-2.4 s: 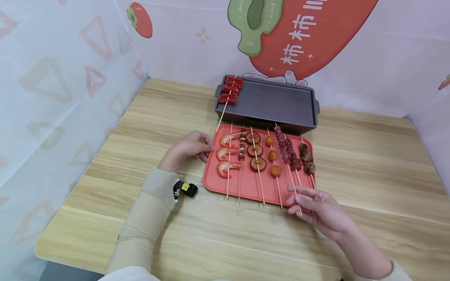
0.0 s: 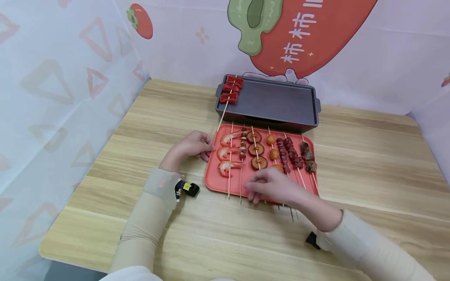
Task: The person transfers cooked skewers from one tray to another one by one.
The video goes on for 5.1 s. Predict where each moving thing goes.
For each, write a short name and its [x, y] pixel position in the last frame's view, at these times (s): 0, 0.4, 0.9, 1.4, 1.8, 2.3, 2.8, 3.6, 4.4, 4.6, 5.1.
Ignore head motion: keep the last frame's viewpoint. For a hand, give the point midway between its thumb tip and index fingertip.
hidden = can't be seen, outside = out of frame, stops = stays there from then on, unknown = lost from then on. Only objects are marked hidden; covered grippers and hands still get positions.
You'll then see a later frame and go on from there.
red pepper skewer: [229, 98] [229, 98] [228, 98] [232, 99] [227, 116] [216, 146] [214, 154] stops
right hand: [242, 188] [229, 143] [215, 113] [217, 126] [215, 148] [207, 179] [202, 184] [208, 191] [212, 196] [213, 195] [218, 192]

